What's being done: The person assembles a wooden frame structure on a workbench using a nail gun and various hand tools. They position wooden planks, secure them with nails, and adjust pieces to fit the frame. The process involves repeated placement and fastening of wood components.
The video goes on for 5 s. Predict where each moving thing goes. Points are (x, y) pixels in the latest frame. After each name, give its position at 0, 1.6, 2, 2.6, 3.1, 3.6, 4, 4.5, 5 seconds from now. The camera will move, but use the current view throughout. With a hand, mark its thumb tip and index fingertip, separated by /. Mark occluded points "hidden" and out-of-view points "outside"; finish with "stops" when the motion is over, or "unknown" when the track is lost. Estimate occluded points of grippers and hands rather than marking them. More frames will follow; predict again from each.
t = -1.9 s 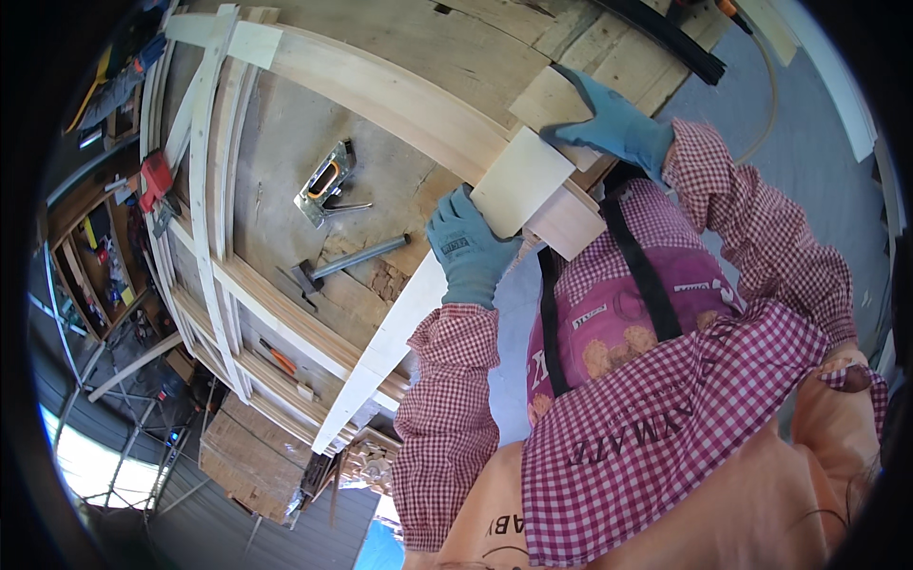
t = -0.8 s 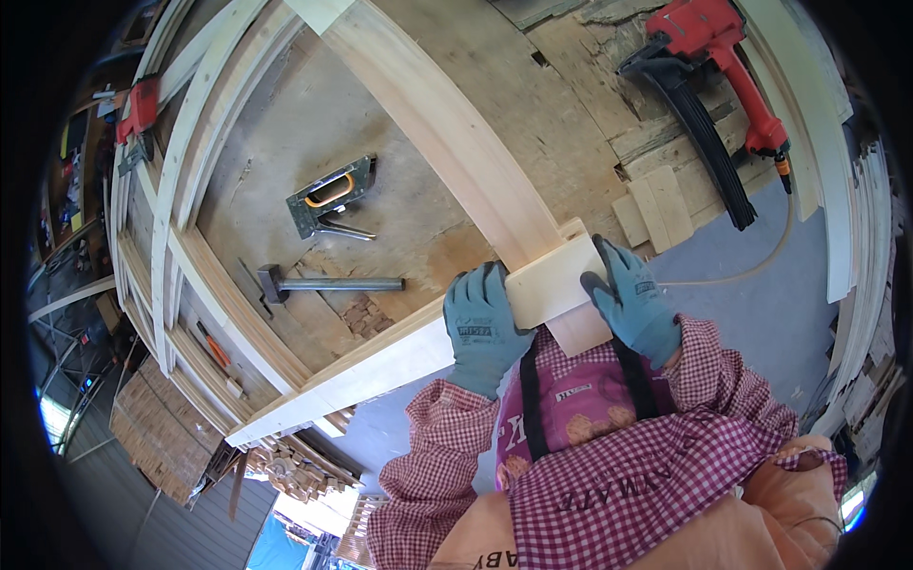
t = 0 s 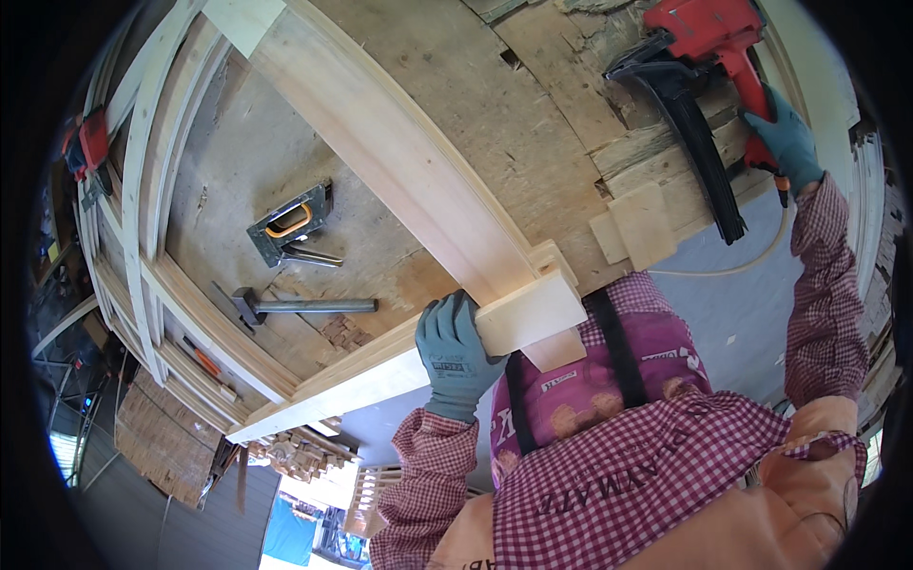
red pneumatic nail gun: (706, 57) (706, 57) (706, 57) (706, 57) (706, 57) (706, 46) (745, 112) (718, 159) (668, 343)
stepped wooden spacer block: (635, 228) (577, 227) (576, 228) (575, 226) (610, 184) stops
long pale wooden plank: (392, 378) (386, 380) (385, 383) (387, 384) (385, 383) (384, 381) (365, 389) stops
left hand: (507, 339)/(467, 295) (509, 333)/(471, 291) (506, 331)/(470, 288) (503, 330)/(468, 286) (501, 326)/(470, 285) (505, 329)/(469, 289) (510, 325)/(476, 282) (515, 317)/(482, 269) (513, 316)/(483, 275)
right hand: (747, 110)/(763, 79) (598, 254)/(610, 204) (596, 252)/(610, 201) (594, 247)/(607, 194) (698, 146)/(735, 100) (726, 71)/(727, 42) (753, 155)/(777, 119) (705, 211)/(711, 198) (685, 406)/(676, 360)

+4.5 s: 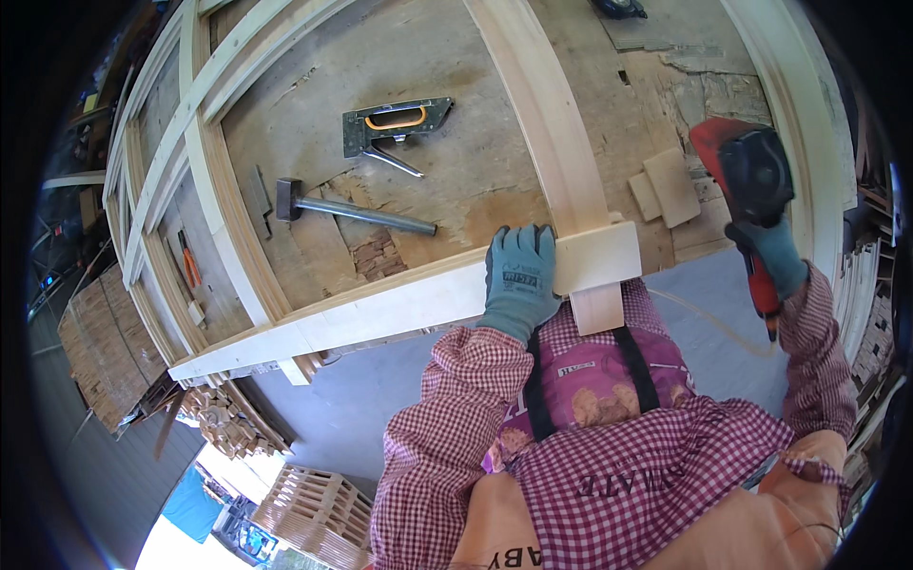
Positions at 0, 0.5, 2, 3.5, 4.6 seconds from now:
red pneumatic nail gun: (745, 185) (710, 298) (680, 320) (783, 237) (788, 238)
long pale wooden plank: (392, 309) (394, 309) (391, 325) (430, 288) (430, 288)
left hand: (560, 287)/(547, 230) (559, 285)/(550, 232) (552, 278)/(543, 230) (453, 314)/(435, 269) (362, 337)/(389, 314)
right hand: (733, 220)/(737, 213) (722, 364)/(715, 318) (677, 363)/(683, 327) (769, 261)/(766, 272) (780, 270)/(775, 293)

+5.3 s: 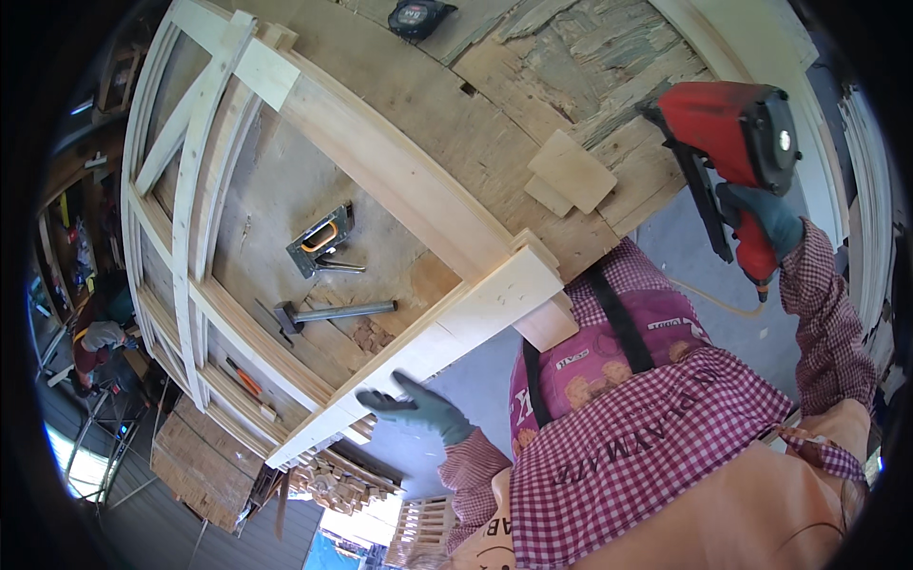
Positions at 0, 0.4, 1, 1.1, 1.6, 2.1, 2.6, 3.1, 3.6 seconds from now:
red pneumatic nail gun: (725, 150) (699, 146) (702, 126) (712, 132) (479, 456) (380, 492) (350, 506) (309, 500) (283, 504)
stepped wooden spacer block: (569, 174) (559, 179) (489, 418) (471, 470) (504, 522) (510, 513) (454, 523) (376, 533) (338, 498)
left hand: (395, 376)/(364, 391) (599, 197)/(551, 127) (457, 473)/(424, 359) (439, 509)/(428, 436) (506, 529)/(484, 524) (501, 511)/(495, 512) (446, 521)/(444, 520) (368, 530)/(364, 532) (330, 495)/(328, 491)
right hand: (726, 193)/(725, 201) (699, 183)/(690, 167) (701, 157)/(698, 152) (704, 161)/(702, 155) (524, 456)/(528, 447) (396, 496)/(391, 490) (360, 509)/(352, 504) (321, 505)/(320, 504) (290, 509)/(291, 509)

